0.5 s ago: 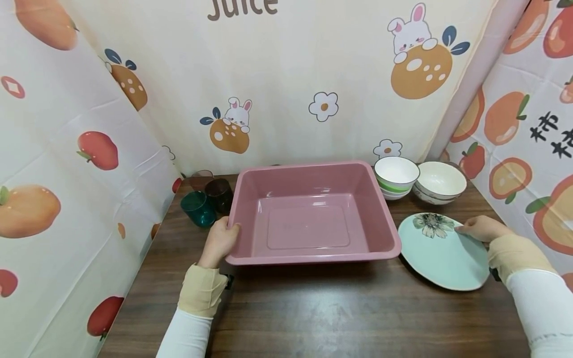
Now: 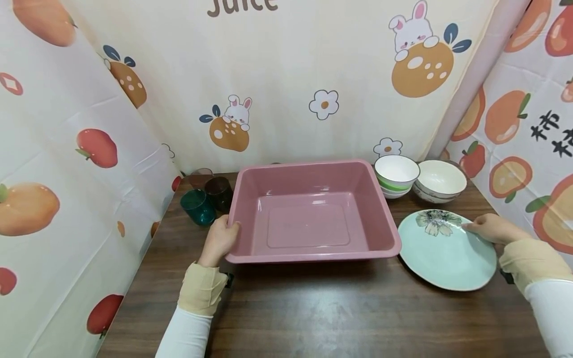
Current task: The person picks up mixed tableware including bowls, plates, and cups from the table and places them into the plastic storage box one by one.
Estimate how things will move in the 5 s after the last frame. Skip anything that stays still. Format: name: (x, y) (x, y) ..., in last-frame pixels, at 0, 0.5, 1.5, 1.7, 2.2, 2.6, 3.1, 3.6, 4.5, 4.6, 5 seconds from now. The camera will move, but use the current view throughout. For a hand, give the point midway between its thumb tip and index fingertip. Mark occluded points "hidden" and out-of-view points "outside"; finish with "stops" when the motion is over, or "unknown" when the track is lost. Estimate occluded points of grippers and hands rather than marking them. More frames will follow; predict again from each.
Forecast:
pale green plate with flower print: hidden (447, 247) (461, 225) (455, 211) (416, 181) (374, 168) (318, 178) (292, 204) (285, 224) stops

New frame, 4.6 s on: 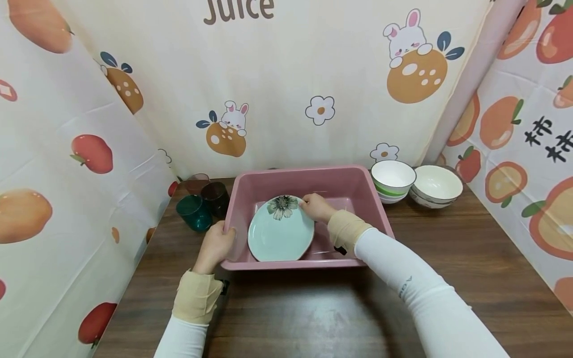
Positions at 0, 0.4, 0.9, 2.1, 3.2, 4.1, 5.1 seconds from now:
right hand: (299, 206) (302, 210) (307, 216) (305, 215) (377, 143) (452, 171) (466, 195)

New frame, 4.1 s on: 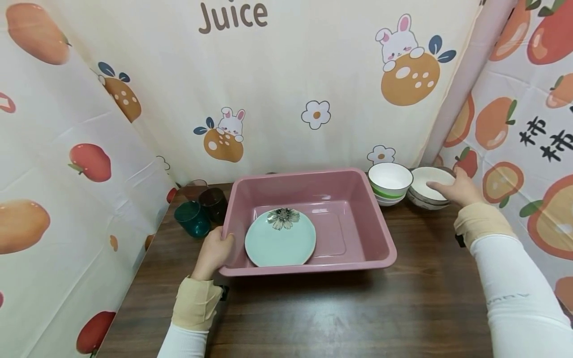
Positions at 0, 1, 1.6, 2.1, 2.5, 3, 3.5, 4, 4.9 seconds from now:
cream bowl with dark rim: (431, 186) (433, 185) (433, 187) (437, 185) (448, 167) (409, 158) (356, 163) (312, 178) (295, 195)
left hand: (229, 234) (229, 235) (229, 234) (229, 234) (229, 235) (229, 235) (229, 235) (229, 234) (238, 203)
right hand: (448, 172) (463, 196) (463, 196) (469, 190) (477, 179) (434, 161) (381, 157) (338, 171) (315, 186)

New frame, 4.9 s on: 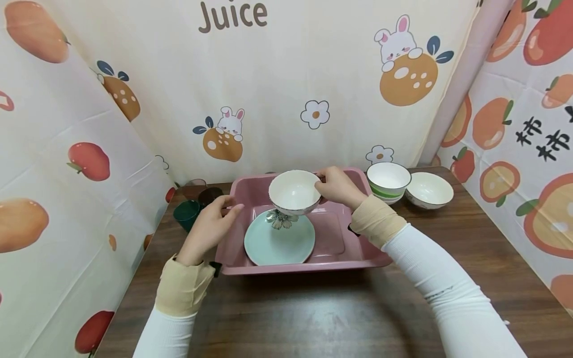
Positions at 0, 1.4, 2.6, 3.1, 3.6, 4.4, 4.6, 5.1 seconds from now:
cream bowl with dark rim: (295, 193) (287, 202) (270, 228) (273, 232) stops
left hand: (237, 202) (270, 198) (261, 207) (263, 221) (265, 222) (268, 200) (255, 201) (223, 214)
right hand: (315, 185) (326, 184) (371, 207) (373, 203) stops

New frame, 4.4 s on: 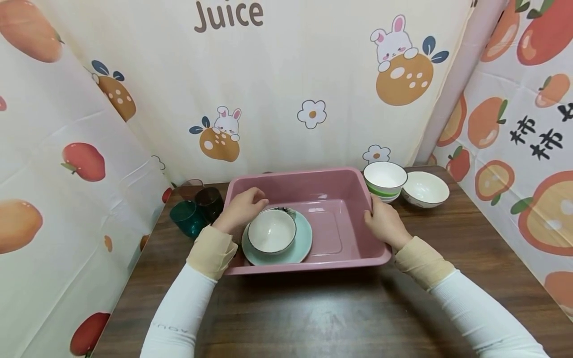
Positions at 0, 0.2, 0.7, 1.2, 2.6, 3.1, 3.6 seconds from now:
left hand: (265, 200) (252, 201) (220, 214) (229, 229) stops
right hand: (370, 202) (370, 203) (371, 202) (371, 203) (450, 174) (454, 191) (445, 202)

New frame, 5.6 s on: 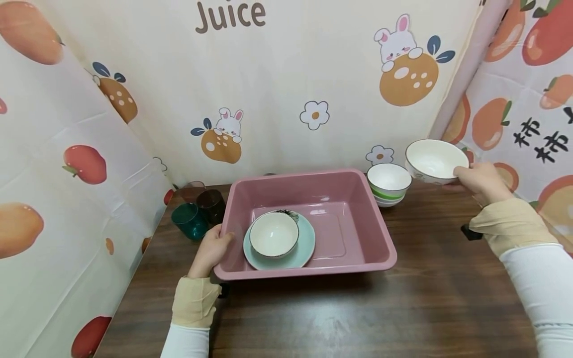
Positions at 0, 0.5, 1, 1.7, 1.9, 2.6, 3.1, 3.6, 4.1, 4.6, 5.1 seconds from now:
cream bowl with dark rim: hidden (403, 165) (364, 172) (324, 182) (317, 186) (300, 197) (296, 205) (295, 207) (277, 206) (272, 222) (273, 230)
left hand: (231, 232) (229, 233) (230, 232) (225, 229) (216, 218) (270, 195) (278, 202) (275, 203) (259, 199) (258, 202) (263, 210)

